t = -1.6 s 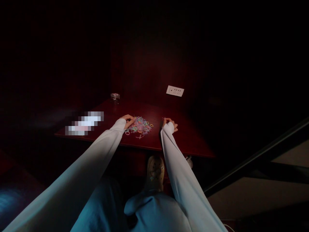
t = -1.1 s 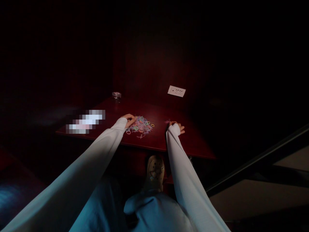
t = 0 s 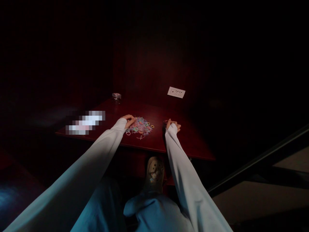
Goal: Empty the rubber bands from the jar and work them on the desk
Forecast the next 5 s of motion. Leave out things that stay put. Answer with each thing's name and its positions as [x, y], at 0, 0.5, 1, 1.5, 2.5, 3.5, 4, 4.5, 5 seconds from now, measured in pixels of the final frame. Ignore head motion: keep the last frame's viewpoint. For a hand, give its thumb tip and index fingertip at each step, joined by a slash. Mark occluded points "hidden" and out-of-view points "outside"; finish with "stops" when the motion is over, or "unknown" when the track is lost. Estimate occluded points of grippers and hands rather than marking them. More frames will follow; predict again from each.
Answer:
small pink rubber band: hidden hidden [135, 120] [139, 122] stops
left hand: [136, 118]/[133, 121] [130, 110]/[132, 116] [135, 114]/[133, 124] [137, 120]/[136, 124] [137, 122]/[136, 123] [139, 125]/[138, 125] stops
right hand: [169, 119]/[165, 123] [143, 126]/[136, 123] [145, 124]/[140, 124] [142, 125]/[140, 124] [139, 126]/[140, 125] [141, 123]/[142, 123] stops

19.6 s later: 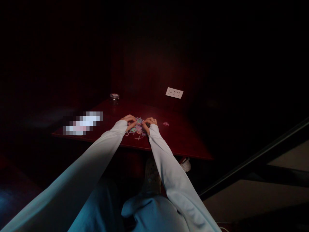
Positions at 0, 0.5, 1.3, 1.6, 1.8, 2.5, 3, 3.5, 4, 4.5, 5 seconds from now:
small pink rubber band: [141, 122] [142, 121] [149, 119] [168, 121] [167, 123] hidden hidden hidden hidden hidden hidden
left hand: [137, 122]/[136, 123] [137, 122]/[136, 123] [136, 122]/[135, 124] [135, 122]/[135, 123] [134, 121]/[134, 122] [128, 113]/[131, 120] [123, 113]/[128, 120] [129, 120]/[131, 121] [133, 122]/[132, 122] [132, 121]/[131, 122] [132, 120]/[131, 122]
right hand: [142, 122]/[141, 124] [142, 122]/[141, 123] [150, 118]/[148, 121] [169, 120]/[167, 121] [169, 122]/[168, 124] [156, 120]/[153, 119] [136, 125]/[134, 124] [139, 123]/[137, 125] stops

